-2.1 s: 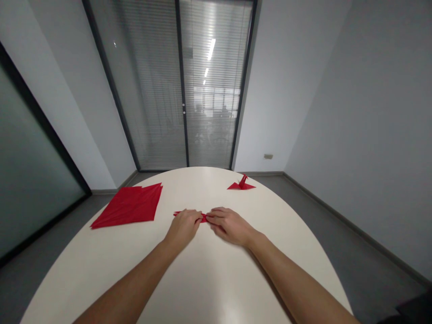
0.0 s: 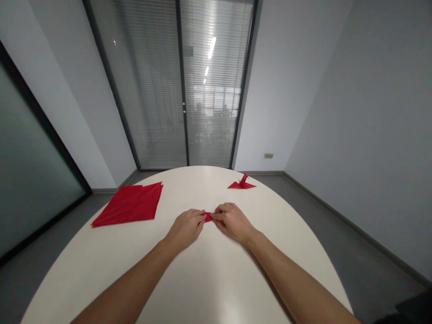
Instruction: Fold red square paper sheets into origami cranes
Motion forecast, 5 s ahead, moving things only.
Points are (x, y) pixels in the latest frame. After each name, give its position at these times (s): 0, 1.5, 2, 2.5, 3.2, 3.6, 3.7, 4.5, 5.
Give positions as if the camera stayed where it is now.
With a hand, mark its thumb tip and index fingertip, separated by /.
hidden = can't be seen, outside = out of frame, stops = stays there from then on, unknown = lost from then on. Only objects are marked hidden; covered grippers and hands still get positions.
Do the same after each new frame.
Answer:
left hand: (202, 220)/(209, 218) (202, 220)/(203, 221) (204, 221)/(205, 220) (203, 220)/(206, 221) (200, 218)/(205, 216) (201, 220)/(205, 221) (200, 220)/(204, 221) (199, 215)/(204, 207) (197, 216)/(202, 215)
right hand: (214, 219)/(211, 219) (217, 218)/(213, 219) (217, 220)/(214, 223) (217, 221)/(214, 222) (218, 219)/(211, 218) (219, 221)/(210, 219) (218, 222)/(211, 219) (215, 219)/(212, 210) (214, 220)/(210, 216)

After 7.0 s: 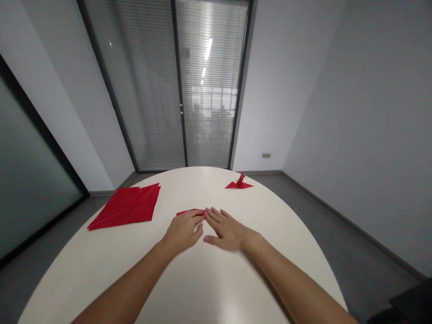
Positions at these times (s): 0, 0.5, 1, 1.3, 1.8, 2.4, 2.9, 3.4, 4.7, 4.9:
partly folded red paper crane: (204, 214) (205, 211) (206, 217) (205, 219) (205, 219) (206, 219) (207, 223) (207, 223) (209, 225) (209, 227)
left hand: (201, 224)/(208, 218) (203, 225)/(203, 210) (203, 225)/(209, 219) (202, 221)/(206, 219) (203, 221)/(200, 210) (201, 222)/(200, 202) (201, 223)/(204, 221) (199, 224)/(204, 225) (198, 228)/(205, 228) (199, 230)/(205, 231)
right hand: (205, 239)/(204, 213) (209, 230)/(209, 210) (212, 223)/(208, 222) (214, 224)/(205, 225) (211, 221)/(206, 215) (211, 222)/(208, 205) (213, 222)/(208, 219) (217, 227)/(208, 226) (221, 226)/(215, 229) (220, 227)/(217, 229)

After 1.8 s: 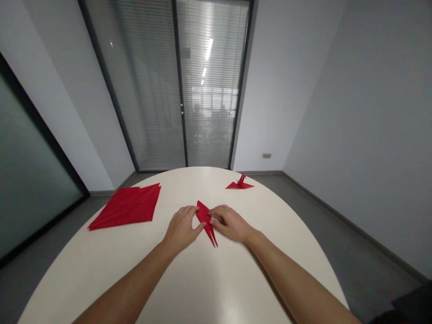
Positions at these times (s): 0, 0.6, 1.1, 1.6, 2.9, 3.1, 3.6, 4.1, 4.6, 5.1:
partly folded red paper crane: (206, 220) (207, 219) (208, 223) (208, 224) (210, 226) (210, 228) (210, 228) (210, 228) (210, 227) (210, 222)
left hand: (203, 222)/(201, 210) (202, 223)/(201, 203) (202, 223)/(204, 221) (200, 225)/(205, 225) (199, 229)/(206, 228) (200, 231)/(206, 232) (202, 228)/(204, 223) (203, 227)/(205, 217) (203, 227)/(204, 214) (205, 228)/(212, 227)
right hand: (212, 222)/(206, 216) (212, 222)/(209, 205) (213, 223)/(208, 220) (218, 227)/(209, 226) (222, 227)/(216, 229) (221, 228)/(217, 230) (215, 228)/(210, 215) (214, 227)/(208, 213) (214, 224)/(210, 224) (214, 224)/(209, 225)

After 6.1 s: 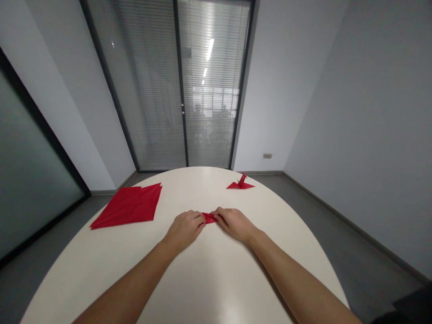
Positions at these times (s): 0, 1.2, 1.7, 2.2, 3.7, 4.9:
partly folded red paper crane: (209, 218) (211, 219) (209, 203) (207, 210) (211, 227) (211, 225)
left hand: (203, 223)/(206, 223) (202, 220)/(206, 219) (205, 212)/(198, 198) (207, 211)/(203, 214) (205, 219)/(206, 218) (208, 218)/(206, 212)
right hand: (216, 216)/(213, 217) (214, 222)/(213, 219) (213, 205)/(218, 209) (209, 211)/(207, 218) (214, 218)/(213, 216) (214, 220)/(212, 210)

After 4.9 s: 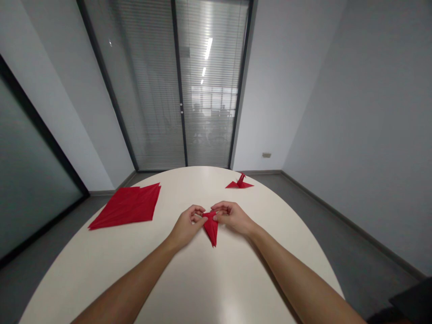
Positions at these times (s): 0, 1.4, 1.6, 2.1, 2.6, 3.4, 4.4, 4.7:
partly folded red paper crane: (211, 225) (214, 220) (215, 218) (213, 216) (209, 214) (209, 205) (208, 209) (208, 209)
left hand: (208, 218)/(205, 212) (210, 217)/(208, 216) (210, 217)/(210, 217) (210, 218)/(210, 220) (204, 212)/(206, 212) (204, 212)/(202, 214) stops
right hand: (213, 219)/(211, 210) (215, 211)/(212, 211) (215, 210)/(211, 209) (215, 211)/(211, 209) (214, 211)/(211, 203) (211, 215)/(211, 199) (213, 213)/(214, 205) (213, 213)/(213, 206)

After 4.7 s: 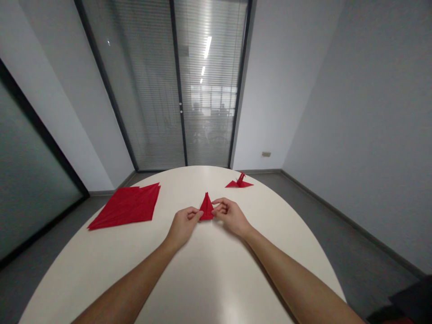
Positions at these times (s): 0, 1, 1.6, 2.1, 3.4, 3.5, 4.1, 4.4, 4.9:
right hand: (212, 213)/(212, 205) (211, 211)/(212, 209) (212, 212)/(208, 211) (210, 212)/(210, 207) (210, 211)/(210, 208) (210, 211)/(210, 208) (209, 210)/(210, 207) (206, 214)/(207, 209) (209, 209)/(207, 212)

